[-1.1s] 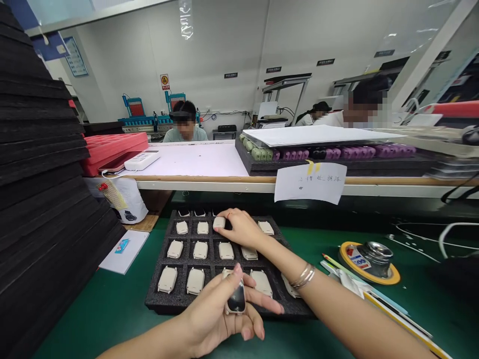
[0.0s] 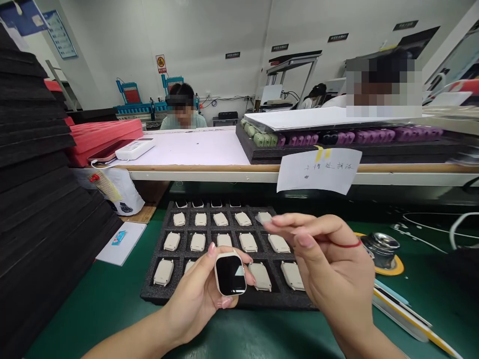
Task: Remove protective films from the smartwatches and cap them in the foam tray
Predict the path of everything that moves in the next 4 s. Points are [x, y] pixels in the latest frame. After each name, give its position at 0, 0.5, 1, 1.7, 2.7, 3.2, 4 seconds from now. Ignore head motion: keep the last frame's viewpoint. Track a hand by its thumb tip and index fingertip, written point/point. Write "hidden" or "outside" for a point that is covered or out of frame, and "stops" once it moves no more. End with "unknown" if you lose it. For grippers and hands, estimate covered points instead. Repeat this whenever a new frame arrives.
beige smartwatch: [231, 274] [229, 276] [236, 286] [253, 199] hidden hidden [260, 202]
clear protective film: [265, 218] [230, 274] hidden hidden hidden hidden hidden
left hand: [219, 239]/[250, 263] [220, 241]/[248, 267] [226, 250]/[239, 273] [252, 281]/[246, 286] [184, 199]/[182, 195] [201, 200]/[198, 196] [215, 226]/[227, 232]
right hand: [293, 231]/[293, 235] [257, 302]/[230, 299] [226, 300]/[224, 258] [250, 201]/[251, 194] [211, 199]/[211, 196] [212, 197]/[211, 194] [276, 275]/[254, 240]

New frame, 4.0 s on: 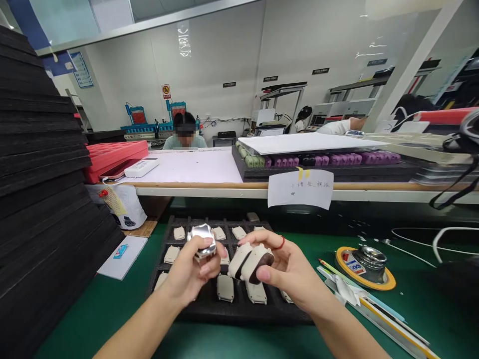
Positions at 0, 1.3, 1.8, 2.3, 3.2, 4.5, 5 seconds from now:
beige smartwatch: [261, 265] [255, 286] [256, 289] [250, 290] [260, 283] [250, 289] [252, 289]
beige smartwatch: [251, 262] [244, 284] [245, 287] [238, 289] [249, 281] [239, 288] [241, 292]
beige smartwatch: [239, 260] [234, 283] [234, 286] [227, 290] [237, 279] [228, 289] [231, 295]
beige smartwatch: [203, 242] [223, 282] [223, 286] [216, 291] [226, 280] [216, 290] [221, 299]
left hand: [212, 236]/[224, 242] [260, 312]/[246, 267] [264, 325]/[250, 275] [262, 319]/[250, 271] [257, 306]/[249, 268] [259, 312]/[245, 266] [253, 304]/[252, 278]
right hand: [258, 272]/[244, 246] [226, 313]/[231, 229] [226, 315]/[231, 231] [244, 332]/[237, 227] [226, 308]/[240, 224] [241, 346]/[245, 231] [238, 298]/[216, 242]

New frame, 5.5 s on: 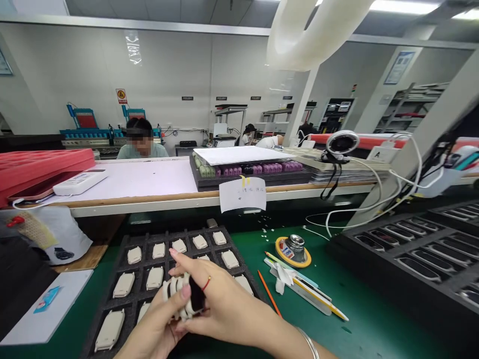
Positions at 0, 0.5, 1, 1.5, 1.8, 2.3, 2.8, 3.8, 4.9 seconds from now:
beige smartwatch: [195, 293] [184, 295] [176, 306] [178, 304] [184, 305] [195, 256] [189, 225] [184, 229] [184, 229]
beige smartwatch: [184, 296] [168, 303] [159, 314] [163, 313] [171, 298] [176, 291] [177, 297] [179, 300] [176, 300]
beige smartwatch: [175, 297] [163, 306] [156, 316] [159, 319] [167, 297] [166, 291] [163, 311] [167, 315] [163, 314]
beige smartwatch: [168, 293] [156, 308] [148, 314] [151, 314] [159, 298] [157, 293] [153, 299] [161, 318] [155, 302]
clear protective film: hidden [202, 256] [196, 239] [181, 303] hidden hidden hidden hidden hidden
left hand: [192, 280]/[195, 274] [175, 281]/[193, 280] [163, 291]/[190, 278] [165, 294]/[188, 281] [184, 290]/[190, 282] [180, 274]/[180, 270] [173, 271]/[188, 272] [171, 266]/[193, 285] [167, 272]/[185, 292]
right hand: [180, 330]/[171, 252] [214, 263]/[216, 264] [204, 299]/[207, 249] [204, 332]/[179, 325] [179, 335]/[173, 278] [194, 264]/[193, 239] [186, 224]/[185, 219] [201, 264]/[204, 274] [180, 324]/[177, 275]

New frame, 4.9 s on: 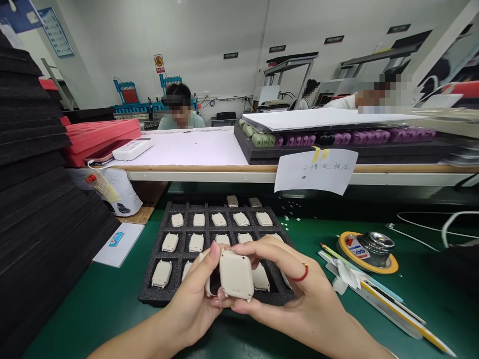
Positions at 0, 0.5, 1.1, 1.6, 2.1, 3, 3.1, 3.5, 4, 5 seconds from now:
beige smartwatch: [236, 275] [223, 206] [229, 199] [216, 201] stops
beige smartwatch: [214, 280] [225, 289] [227, 307] [230, 269] [236, 274] [235, 279] [236, 276] [230, 214] [221, 210] [201, 200]
beige smartwatch: [205, 267] [213, 273] [212, 283] [214, 275] [216, 283] [215, 270] [216, 281] [216, 273] [233, 310] [228, 268]
left hand: [219, 242]/[235, 265] [245, 271]/[237, 266] [245, 277]/[246, 278] [223, 232]/[244, 257] [220, 235]/[251, 256] [224, 246]/[242, 260] [220, 242]/[240, 261] [227, 244]/[233, 254] [228, 244]/[255, 319] [216, 231]/[242, 258]
right hand: [232, 294]/[232, 248] [222, 214]/[222, 207] [230, 196]/[233, 193] [226, 267]/[236, 246] [284, 231]/[281, 243] [226, 294]/[225, 251] [228, 295]/[227, 251] [225, 224]/[224, 208] unknown

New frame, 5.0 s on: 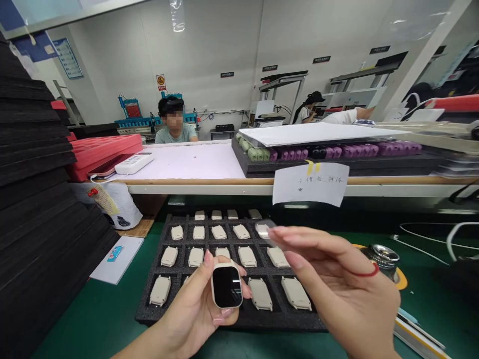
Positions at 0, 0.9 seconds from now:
left hand: [214, 246]/[241, 275] [213, 249]/[232, 270]
right hand: [285, 250]/[284, 245] [231, 300]/[224, 262]

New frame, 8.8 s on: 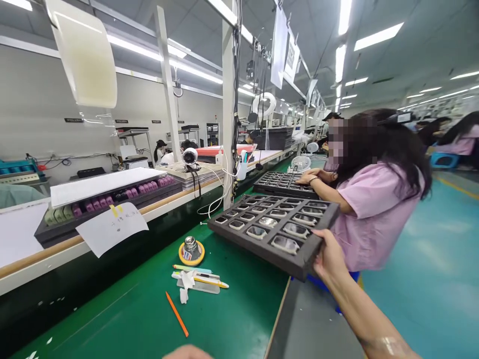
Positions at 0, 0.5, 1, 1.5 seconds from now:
black foam tray: [273, 223] [270, 316] outside outside

